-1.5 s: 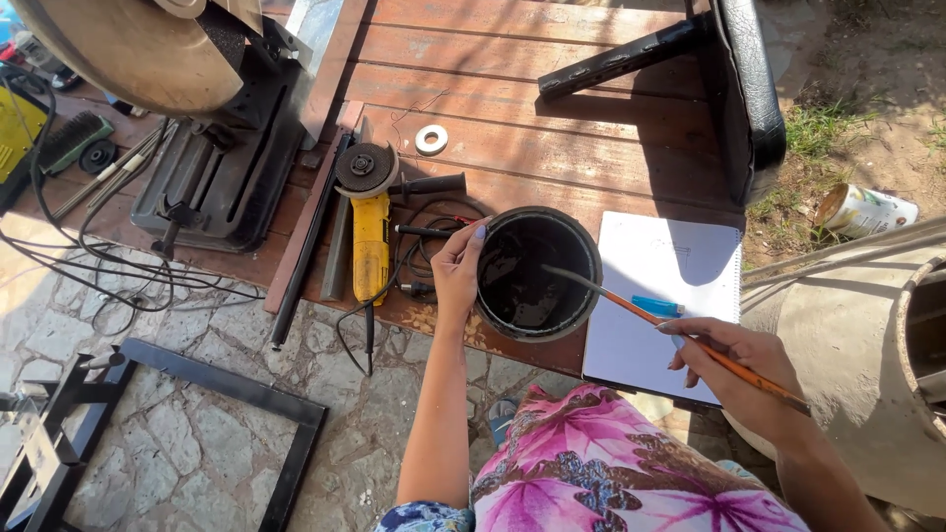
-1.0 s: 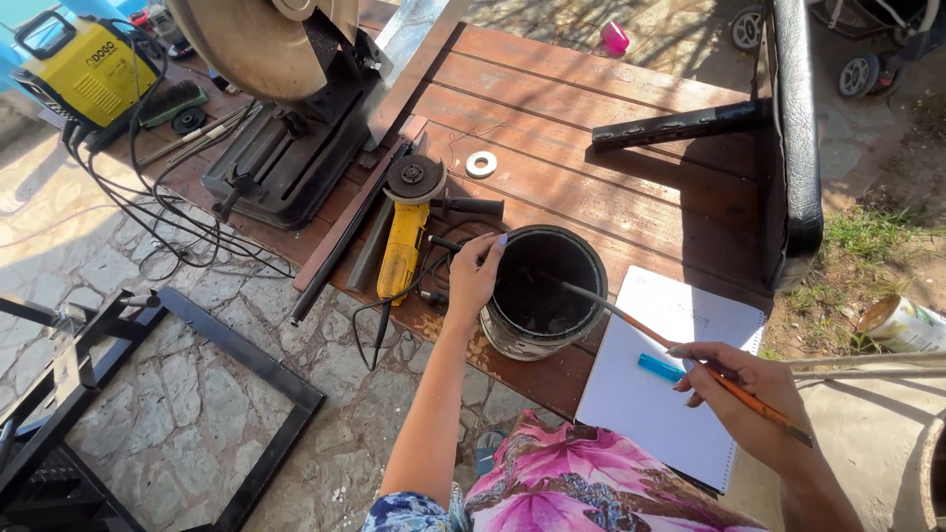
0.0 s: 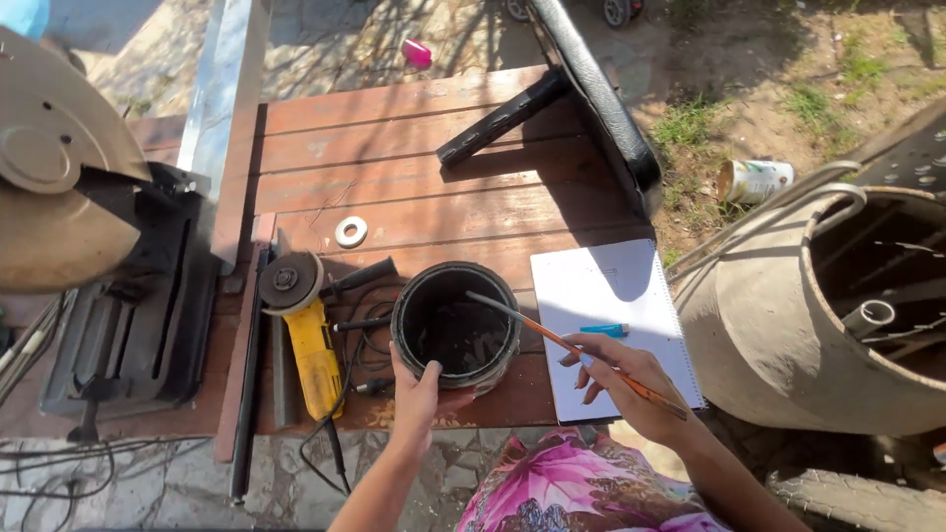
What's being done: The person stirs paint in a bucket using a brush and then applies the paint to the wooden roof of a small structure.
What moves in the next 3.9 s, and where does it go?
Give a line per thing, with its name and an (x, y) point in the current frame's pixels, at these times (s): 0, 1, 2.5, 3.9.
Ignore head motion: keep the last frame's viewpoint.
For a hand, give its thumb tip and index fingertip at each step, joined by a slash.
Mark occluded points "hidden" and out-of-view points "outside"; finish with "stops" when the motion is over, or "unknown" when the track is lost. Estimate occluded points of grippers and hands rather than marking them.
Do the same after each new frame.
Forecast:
paint bucket with dark interior: (455, 328) outside outside hidden
thin long orange paintbrush: (576, 350) outside hidden hidden
left hand: (434, 363)/(388, 343) outside/(846, 527) outside unknown
right hand: (589, 360)/(562, 339) outside unknown

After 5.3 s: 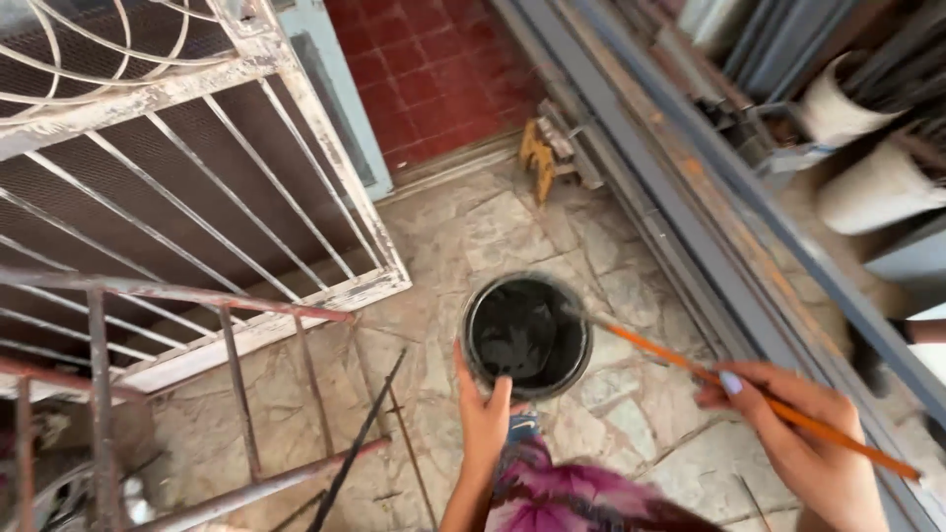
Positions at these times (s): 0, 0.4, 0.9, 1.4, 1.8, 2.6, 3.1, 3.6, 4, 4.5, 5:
paint bucket with dark interior: (525, 337) (506, 148) outside outside outside outside outside outside outside outside outside
thin long orange paintbrush: (732, 387) (641, 107) outside outside outside outside outside outside outside outside outside
left hand: (504, 378)/(454, 346) (490, 173)/(446, 163) (442, 2)/(405, 12) outside outside outside unknown
right hand: (735, 385)/(715, 371) (638, 116)/(628, 126) outside outside outside outside outside outside outside outside outside

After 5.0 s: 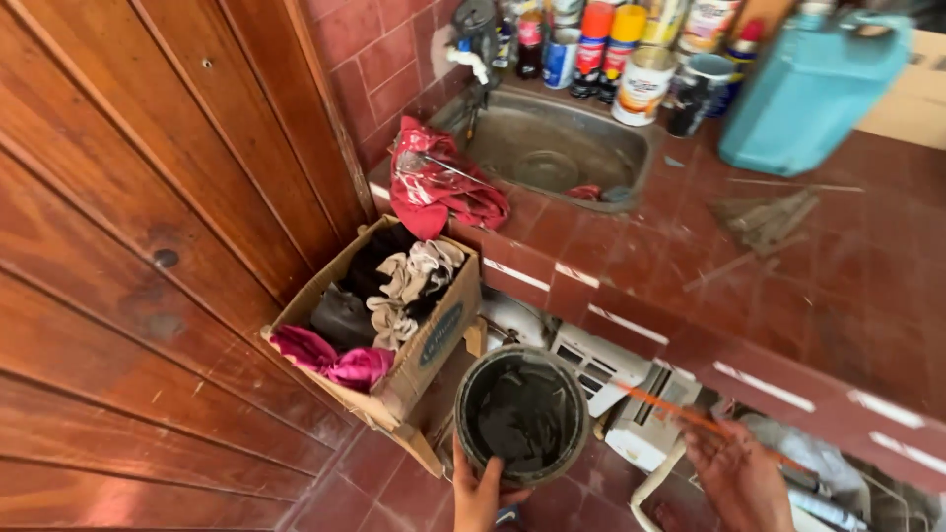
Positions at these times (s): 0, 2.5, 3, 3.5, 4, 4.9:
paint bucket with dark interior: (522, 417) (495, 344) outside outside outside hidden
thin long orange paintbrush: (695, 420) (483, 184) hidden hidden hidden hidden
wide paintbrush with red and yellow handle: (597, 194) (557, 220) outside outside hidden hidden
left hand: (497, 454)/(454, 432) (507, 387)/(448, 394) outside outside outside unknown
right hand: (721, 422)/(709, 423) (573, 200)/(558, 204) outside outside unknown

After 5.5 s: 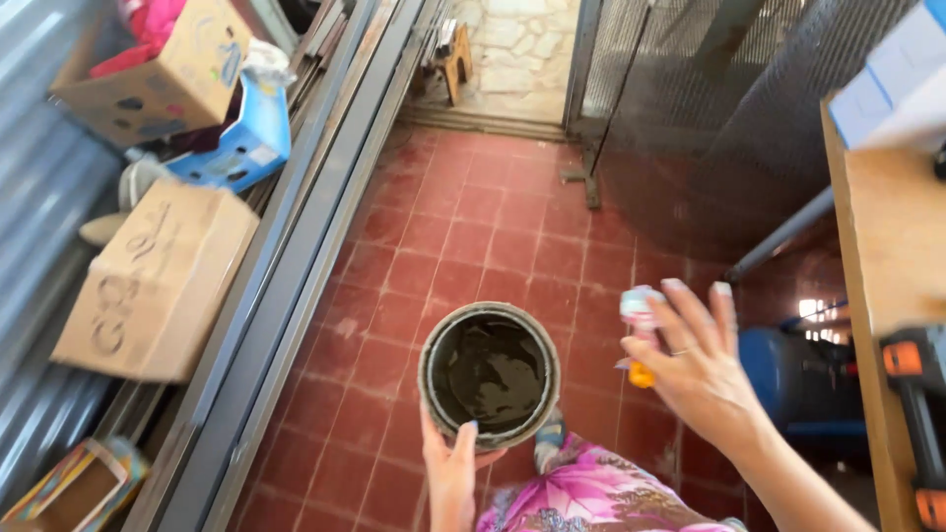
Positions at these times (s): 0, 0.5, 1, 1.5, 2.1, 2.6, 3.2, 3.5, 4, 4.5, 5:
paint bucket with dark interior: (489, 375) (446, 177) (444, 21) outside outside outside outside outside outside outside outside
wide paintbrush with red and yellow handle: (640, 337) (486, 0) outside outside outside outside outside outside outside outside outside
left hand: (473, 426)/(424, 388) (434, 201)/(397, 190) (432, 32)/(405, 32) outside outside outside outside outside outside outside outside
right hand: (638, 367)/(632, 348) (485, 35)/(475, 16) outside outside outside outside outside outside outside outside outside

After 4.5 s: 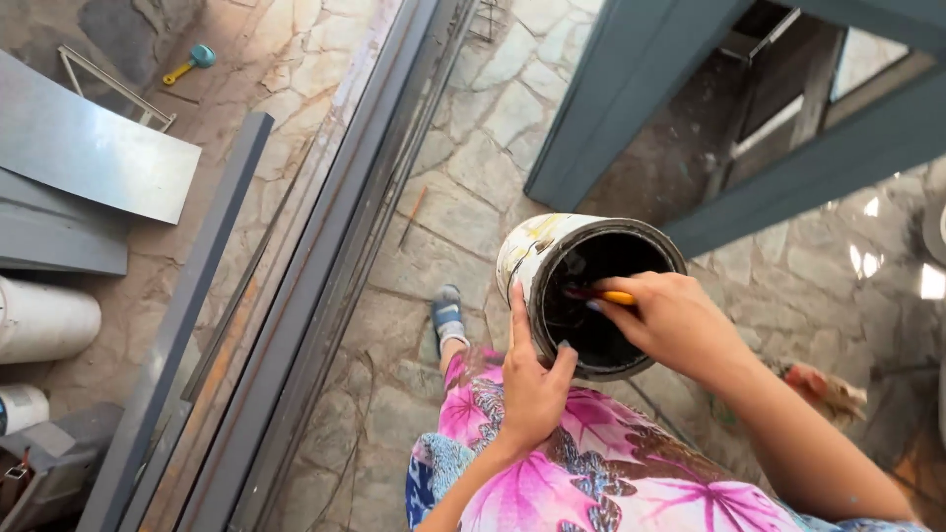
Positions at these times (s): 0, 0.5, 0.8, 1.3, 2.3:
paint bucket with dark interior: (594, 293) (481, 57) outside outside outside
wide paintbrush with red and yellow handle: (594, 294) (498, 62) outside outside outside
left hand: (565, 346)/(513, 283) (447, 106)/(411, 50) (428, 39)/outside outside outside
right hand: (600, 308)/(593, 292) (499, 78)/(499, 70) (472, 4)/outside outside outside

